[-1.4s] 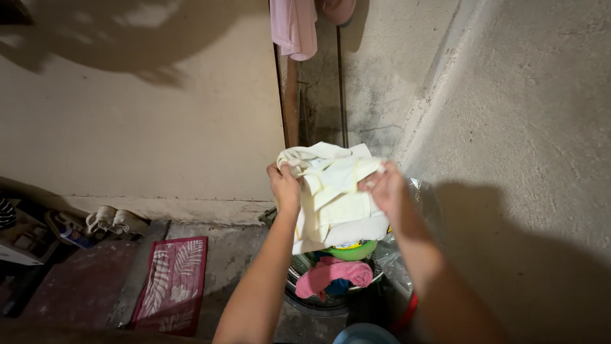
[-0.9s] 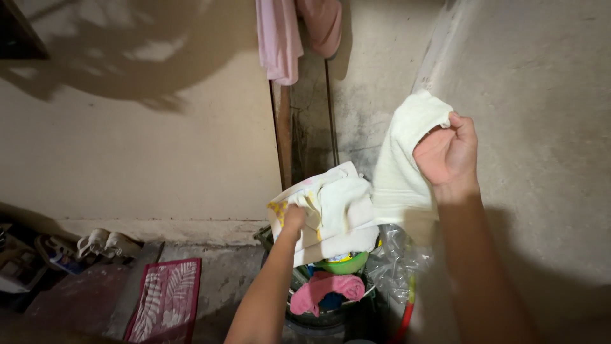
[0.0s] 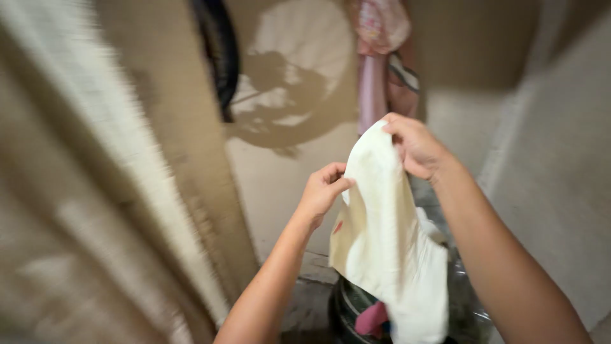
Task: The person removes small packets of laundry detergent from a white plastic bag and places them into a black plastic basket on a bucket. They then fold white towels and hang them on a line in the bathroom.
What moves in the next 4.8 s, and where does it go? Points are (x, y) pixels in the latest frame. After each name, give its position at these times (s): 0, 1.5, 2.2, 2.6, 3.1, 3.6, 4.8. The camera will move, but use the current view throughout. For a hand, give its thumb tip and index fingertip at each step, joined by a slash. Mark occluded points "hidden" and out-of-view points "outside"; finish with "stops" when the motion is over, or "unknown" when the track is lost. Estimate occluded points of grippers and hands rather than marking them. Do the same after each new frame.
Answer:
cream terry towel: (387, 234) outside outside outside outside outside hidden
right hand: (386, 127)/(380, 127) outside outside outside outside outside unknown

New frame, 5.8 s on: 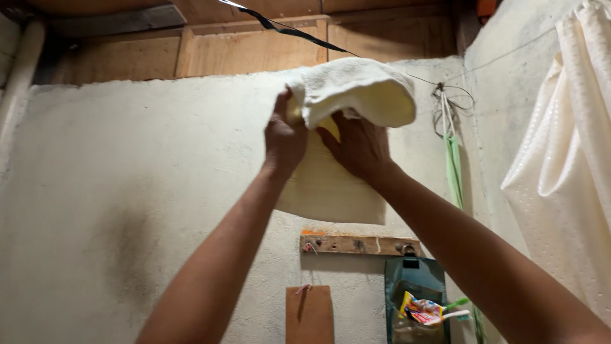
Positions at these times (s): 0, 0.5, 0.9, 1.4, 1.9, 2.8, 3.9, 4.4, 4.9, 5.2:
cream terry towel: (342, 134) (365, 114) (389, 116) (391, 114) (356, 118) (445, 105) (435, 108) (439, 107) (431, 106) (432, 102)
cream shower curtain: (565, 172) (565, 172) (565, 172) (565, 172) (565, 172) (599, 159) outside outside outside outside
left hand: (301, 111)/(296, 83) (351, 144)/(328, 124) (383, 153)/(369, 135) (370, 135)/(362, 127) (326, 110)/(329, 105) (424, 128)/(411, 120) (480, 140)/(476, 128) (458, 140)/(457, 136) (491, 147)/(486, 134) (459, 133)/(461, 133)
right hand: (319, 132)/(327, 108) (353, 124)/(353, 105) (379, 123)/(382, 109) (372, 121)/(378, 110) (345, 122)/(348, 104) (458, 70)/(462, 56) (499, 109)/(492, 94) (494, 104)/(487, 91) (482, 90)/(475, 80) (481, 91)/(473, 84)

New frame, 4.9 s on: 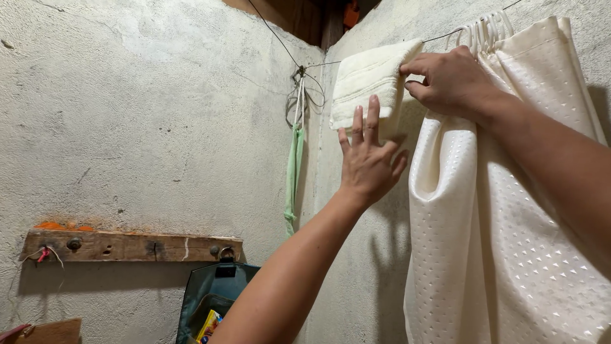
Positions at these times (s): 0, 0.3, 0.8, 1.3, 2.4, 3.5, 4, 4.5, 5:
cream terry towel: (368, 84) (357, 82) (334, 89) (335, 93) (335, 93) (335, 93) hidden hidden hidden
cream shower curtain: (501, 196) (502, 193) (512, 196) (504, 202) outside outside outside stops
left hand: (404, 156)/(401, 140) (368, 131)/(366, 132) (338, 142)/(340, 136) (341, 194)/(335, 185) outside unknown
right hand: (408, 87)/(402, 72) (408, 87)/(399, 76) (408, 97)/(401, 96) (407, 111)/(411, 105) (594, 171)/outside unknown

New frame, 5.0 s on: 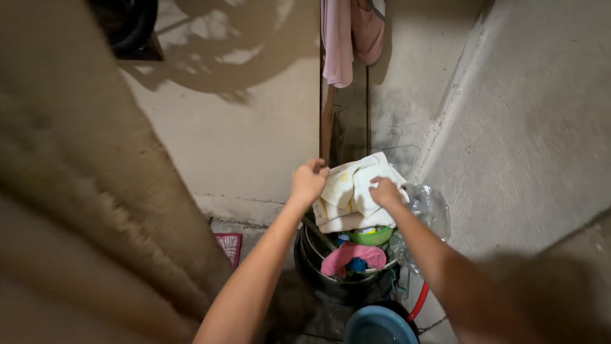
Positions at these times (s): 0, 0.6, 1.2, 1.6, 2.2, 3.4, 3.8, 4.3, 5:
white cloth with yellow print: (358, 189) (366, 200) (372, 179) (263, 234) outside outside outside outside outside
left hand: (326, 169)/(321, 161) (319, 196)/(319, 195) (320, 152)/(297, 125) (242, 228)/(270, 221) outside outside outside outside outside
right hand: (368, 188)/(369, 182) (354, 187)/(354, 183) (354, 79)/(348, 105) (280, 65)/(256, 105) (99, 253)/(11, 294) outside outside (5, 310)/(7, 293) outside

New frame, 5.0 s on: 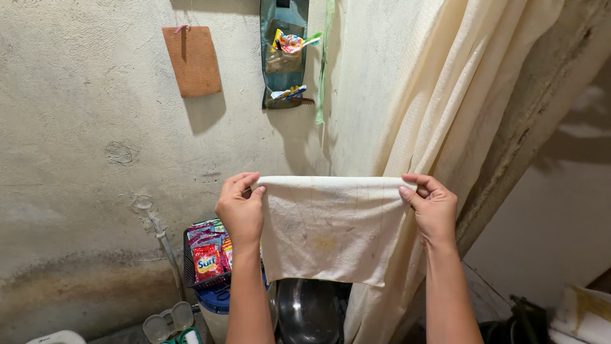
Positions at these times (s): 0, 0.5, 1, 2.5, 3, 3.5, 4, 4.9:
white cloth with yellow print: (331, 229) (331, 222) (330, 218) (279, 194) (286, 184) (286, 157) (292, 111) (299, 71)
left hand: (263, 186)/(257, 174) (259, 184)/(254, 177) (255, 183)/(251, 179) (201, 147)/(199, 147) (222, 131)/(217, 132) (227, 89)/(228, 94) (233, 38)/(232, 43) outside
right hand: (401, 188)/(405, 175) (402, 186)/(406, 174) (403, 183)/(401, 172) (342, 154)/(343, 157) (351, 148)/(353, 151) (360, 113)/(363, 120) (366, 65)/(370, 74) outside/(313, 3)

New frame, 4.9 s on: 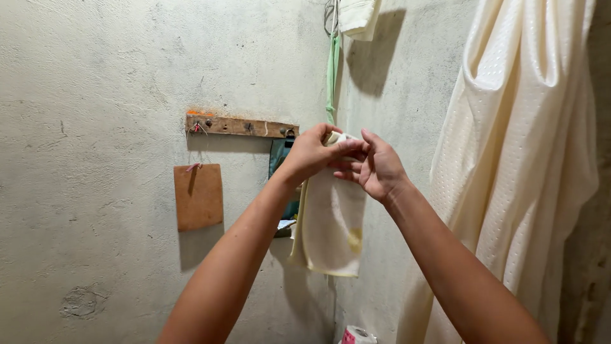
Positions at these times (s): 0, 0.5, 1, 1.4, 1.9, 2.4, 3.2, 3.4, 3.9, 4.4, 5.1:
white cloth with yellow print: (331, 210) (342, 106) outside outside outside outside outside outside outside outside outside
left hand: (344, 142)/(337, 137) (338, 86)/(338, 64) (367, 57)/(346, 35) (387, 50)/(368, 23) (391, 53)/(372, 32) (392, 45)/(381, 26) (384, 59)/(380, 49) (390, 62)/(386, 53) (389, 65)/(385, 56) (357, 68)/(353, 59) (361, 100)/(347, 83)
right hand: (364, 133)/(347, 147) (327, 141)/(327, 108) outside outside outside outside outside outside outside (378, 3)/outside (360, 79)/(378, 56)

